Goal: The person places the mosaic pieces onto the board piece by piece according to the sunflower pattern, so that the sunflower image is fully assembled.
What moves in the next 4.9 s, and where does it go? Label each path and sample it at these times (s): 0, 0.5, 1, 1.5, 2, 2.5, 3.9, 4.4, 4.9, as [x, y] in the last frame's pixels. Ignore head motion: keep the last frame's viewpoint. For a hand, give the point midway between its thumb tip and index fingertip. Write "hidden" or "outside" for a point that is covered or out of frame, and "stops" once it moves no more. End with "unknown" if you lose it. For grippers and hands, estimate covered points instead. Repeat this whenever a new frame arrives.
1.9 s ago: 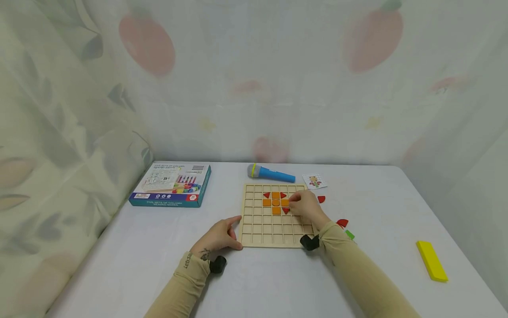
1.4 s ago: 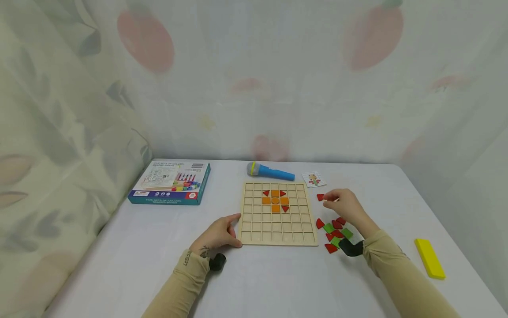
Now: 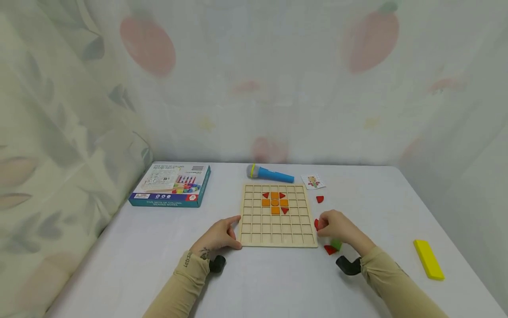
red triangle piece: [319, 231] [276, 206] [265, 209] stops
green square piece: [347, 235] [347, 235] [347, 235] [347, 235] [347, 235] hidden [332, 216] [284, 213] [276, 217]
right hand: [314, 234] [271, 206] [261, 208] [262, 210] [261, 208] [295, 191] [327, 217] [281, 211] [272, 215]

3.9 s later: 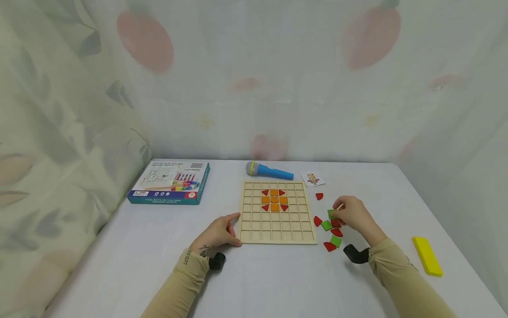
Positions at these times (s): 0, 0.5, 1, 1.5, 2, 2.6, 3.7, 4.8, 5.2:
green square piece: [332, 214] [284, 210] [275, 215] stops
green square piece: [336, 240] [336, 240] [336, 240] [336, 240] [335, 240] [335, 240] [302, 217] [276, 224] [276, 225]
right hand: [326, 215] [280, 208] [272, 213] [271, 216] [298, 202] [331, 239] [296, 219] [272, 224] [276, 219]

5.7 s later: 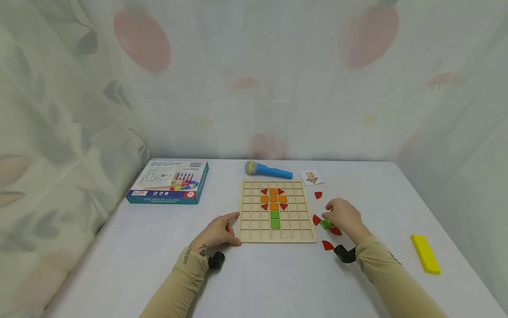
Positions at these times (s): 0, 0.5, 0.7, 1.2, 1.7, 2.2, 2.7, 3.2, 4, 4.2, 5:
green square piece: [325, 223] [325, 223] [325, 223] [324, 223] [285, 224] [276, 233] stops
red quarter-circle piece: [317, 219] [317, 219] [317, 219] [317, 219] [317, 219] [317, 219] [317, 219] [317, 219] [318, 219] [317, 219] [286, 215]
right hand: [319, 215] [319, 227] [321, 228] [317, 222] [281, 223] [272, 232] [272, 233] [295, 208] [313, 223] [316, 222] [281, 215]

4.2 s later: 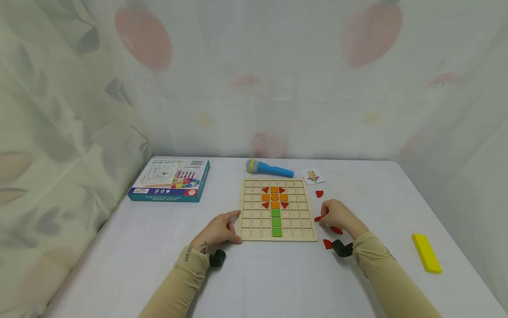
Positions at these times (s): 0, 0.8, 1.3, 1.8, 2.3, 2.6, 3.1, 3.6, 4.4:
red quarter-circle piece: [318, 218] [287, 213] stops
red quarter-circle piece: [319, 193] [319, 193] [319, 193] [319, 193] [319, 193] [319, 193] [318, 195] [307, 197] [295, 213]
right hand: [316, 221] [282, 213] [280, 214] [279, 214] [303, 194] [317, 195] [316, 196] [302, 196] [288, 213]

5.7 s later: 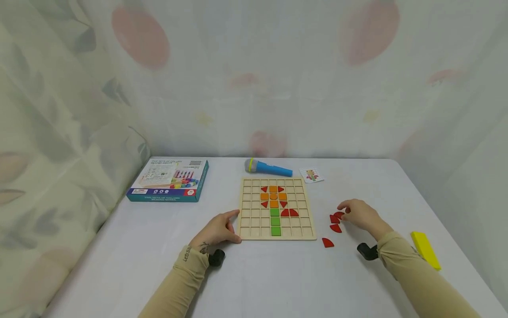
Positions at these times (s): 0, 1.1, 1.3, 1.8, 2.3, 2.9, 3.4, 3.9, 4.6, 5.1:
red quarter-circle piece: [339, 215] [307, 205] [293, 208] [285, 219] stops
red quarter-circle piece: [334, 219] [334, 219] [334, 219] [334, 219] [334, 219] [334, 219] [334, 219] [334, 219] [333, 218] [325, 213]
right hand: [336, 216] [299, 201] [288, 206] [281, 219] [279, 220] [279, 219] [279, 220] [285, 213] [330, 223] [319, 212]

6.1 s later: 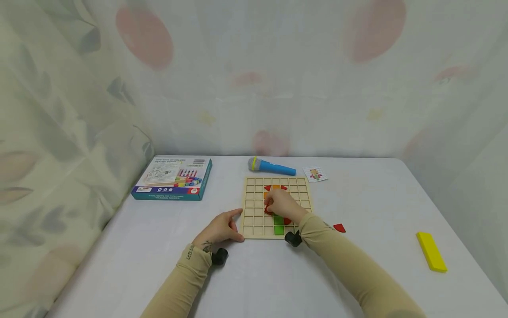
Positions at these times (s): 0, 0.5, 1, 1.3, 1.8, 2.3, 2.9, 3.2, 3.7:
red quarter-circle piece: [340, 228] [340, 228] [340, 228] [340, 228] [340, 228] [337, 227] [310, 204] [274, 201] [258, 210]
right hand: [261, 208] [259, 210] [259, 214] [263, 204] [324, 211] [336, 230] [302, 202] [268, 200] [251, 209]

